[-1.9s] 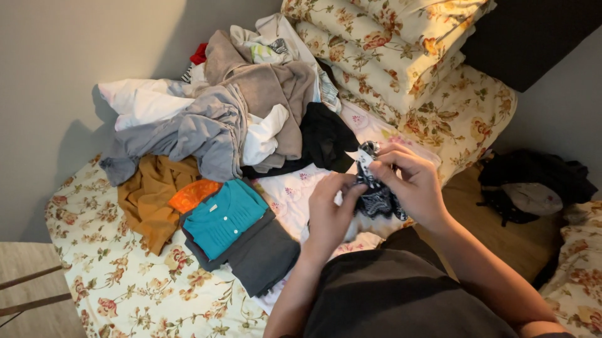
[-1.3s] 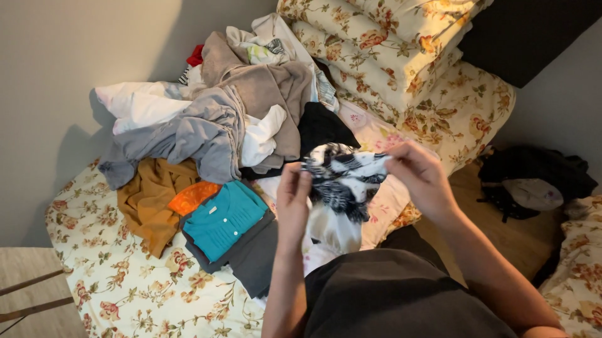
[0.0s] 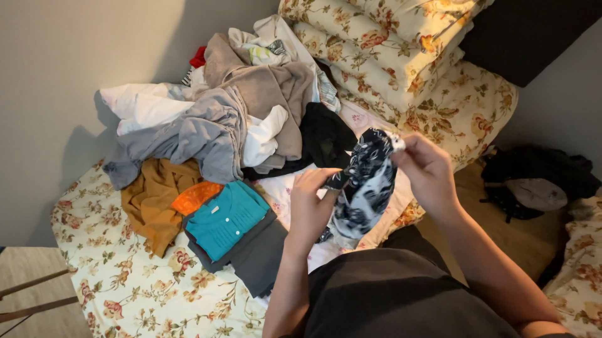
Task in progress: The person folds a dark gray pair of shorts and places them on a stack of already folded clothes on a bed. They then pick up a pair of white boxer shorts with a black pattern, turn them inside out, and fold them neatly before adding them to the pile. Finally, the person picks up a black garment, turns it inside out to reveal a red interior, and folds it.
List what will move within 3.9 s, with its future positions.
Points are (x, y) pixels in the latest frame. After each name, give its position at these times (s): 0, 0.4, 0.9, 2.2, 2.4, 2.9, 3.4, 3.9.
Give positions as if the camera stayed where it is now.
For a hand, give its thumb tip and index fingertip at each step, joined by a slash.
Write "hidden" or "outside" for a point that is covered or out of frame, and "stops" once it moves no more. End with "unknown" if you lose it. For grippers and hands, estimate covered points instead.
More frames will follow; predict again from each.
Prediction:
white shorts with black elephant pattern: (363, 188) (348, 194) (361, 176) (346, 168) (360, 159) (344, 206) (346, 197) (354, 198)
left hand: (345, 187)/(343, 172) (339, 173)/(342, 160) (367, 195)/(354, 193) (355, 188)/(306, 151) (381, 205)/(355, 165) (334, 163)/(330, 167) (326, 163)/(327, 156) (292, 184)/(295, 163)
right hand: (391, 152)/(391, 154) (343, 206)/(356, 191) (365, 177)/(363, 162) (370, 168)/(369, 159) (372, 143)/(373, 152) (343, 217)/(345, 181) (368, 176)/(365, 161) (420, 149)/(410, 160)

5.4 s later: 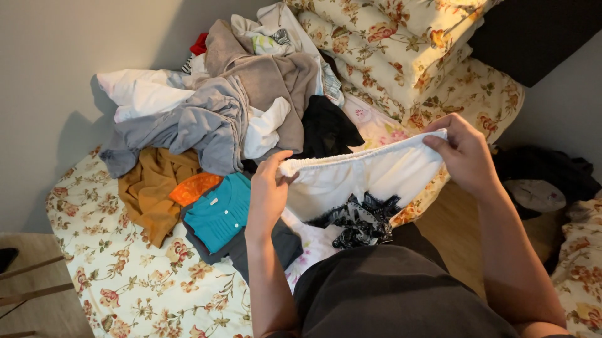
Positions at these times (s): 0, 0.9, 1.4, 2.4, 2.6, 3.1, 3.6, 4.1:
white shorts with black elephant pattern: (357, 188) (362, 184) (366, 180) (350, 127) (326, 125) (328, 125) (335, 135) (348, 166)
left hand: (290, 180)/(290, 153) (344, 159)/(342, 166) (391, 184)/(397, 164) (339, 99)/(308, 37) (298, 76)/(263, 29) (296, 90)/(270, 60) (310, 103)/(294, 64) (320, 129)/(310, 89)
right hand: (429, 141)/(429, 131) (379, 156)/(380, 144) (361, 171)/(359, 148) (377, 75)/outside (390, 47)/outside (374, 40)/(375, 5) (368, 47)/outside (323, 118)/(345, 107)

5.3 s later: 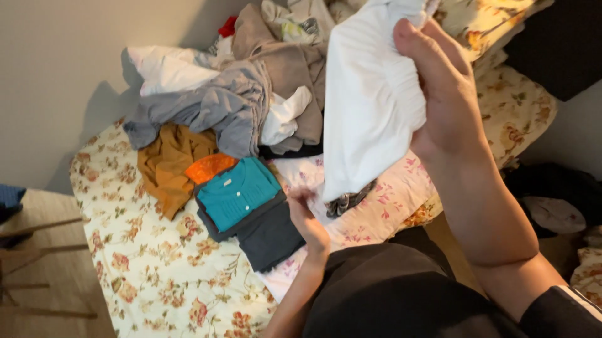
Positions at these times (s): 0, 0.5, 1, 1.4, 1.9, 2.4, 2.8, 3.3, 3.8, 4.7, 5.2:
white shorts with black elephant pattern: (372, 113) (445, 145) (384, 152) (351, 226) (348, 225) (357, 220) (357, 220) (358, 212) (407, 192) (370, 184) (371, 194)
left hand: (302, 198)/(315, 193) (307, 194)/(332, 197) (257, 216)/(259, 207) (275, 268)/(288, 267) (325, 208)/(317, 200) (329, 198)/(314, 189) (367, 195)/(358, 186) (347, 190)/(331, 185) (393, 169)/(377, 159) (361, 174)/(353, 173) (372, 176)/(362, 166)

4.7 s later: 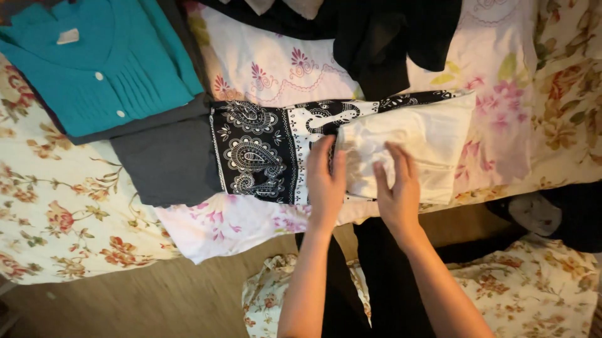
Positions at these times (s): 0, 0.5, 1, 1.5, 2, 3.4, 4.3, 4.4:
white shorts with black elephant pattern: (353, 150) (348, 154) (325, 157) (324, 150) (389, 166) (404, 160) stops
left hand: (343, 150)/(335, 134) (362, 149)/(360, 124) (451, 94)/(449, 85) (405, 170)/(400, 151) (361, 187)/(351, 166) (270, 169)/(255, 167) (262, 111)/(255, 112) (271, 114)/(257, 108)
right hand: (374, 165)/(387, 142) (436, 155)/(454, 134) (425, 197)/(433, 203) (431, 158)/(454, 148) (528, 177)/(513, 167) (533, 173)/(523, 160) stops

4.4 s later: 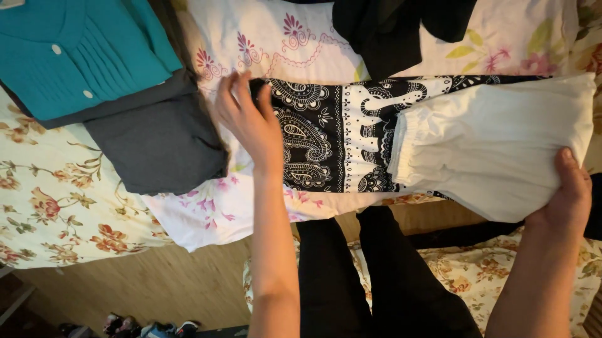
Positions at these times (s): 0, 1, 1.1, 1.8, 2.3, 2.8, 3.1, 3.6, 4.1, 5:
white shorts with black elephant pattern: (419, 141) (425, 141) (427, 141) (360, 131) (340, 124) (326, 134) (312, 131) (315, 116) (312, 151) (155, 154)
left hand: (270, 87)/(254, 79) (287, 163)/(268, 158) (284, 159)/(266, 153) (254, 181)/(287, 140) (281, 122)/(274, 118) (317, 140)/(297, 113) (373, 97)/(364, 77) (288, 115)/(248, 105) (225, 153)/(233, 148) (83, 204)/(43, 171)
right hand: (568, 157)/(557, 141) (571, 155)/(564, 136) (574, 156)/(569, 136) (388, 200)/(392, 178) (350, 166)/(352, 140) (358, 162)/(381, 142) (373, 181)/(377, 188) (367, 143)/(392, 128) (370, 156)/(377, 135) (210, 125)/(240, 70)

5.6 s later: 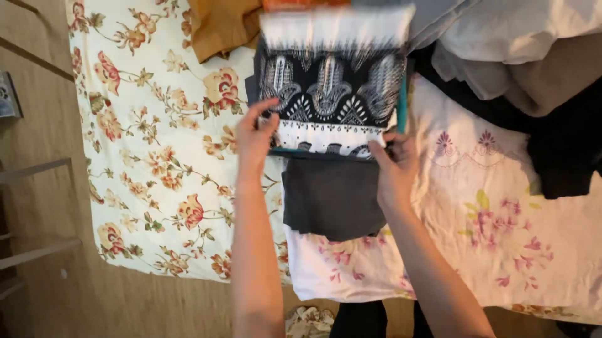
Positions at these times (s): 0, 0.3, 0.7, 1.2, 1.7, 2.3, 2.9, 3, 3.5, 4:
white shorts with black elephant pattern: (333, 84) (327, 89) (342, 93) stops
black garment: (564, 141) (564, 141) (564, 141) (564, 141) (564, 141) outside outside (596, 185) (583, 211) outside
plain white garment: (513, 26) (513, 26) (513, 26) (513, 26) outside (573, 38) stops
left hand: (279, 114)/(276, 98) (267, 115)/(259, 102) (335, 113)/(316, 85) (340, 113)/(315, 85) (342, 109)/(316, 85) (517, 165)/(517, 138) outside outside outside outside
right hand: (371, 141)/(386, 140) (377, 138)/(394, 131) (340, 106)/(345, 78) (361, 101)/(375, 67) (572, 29)/(567, 35) outside outside outside outside outside

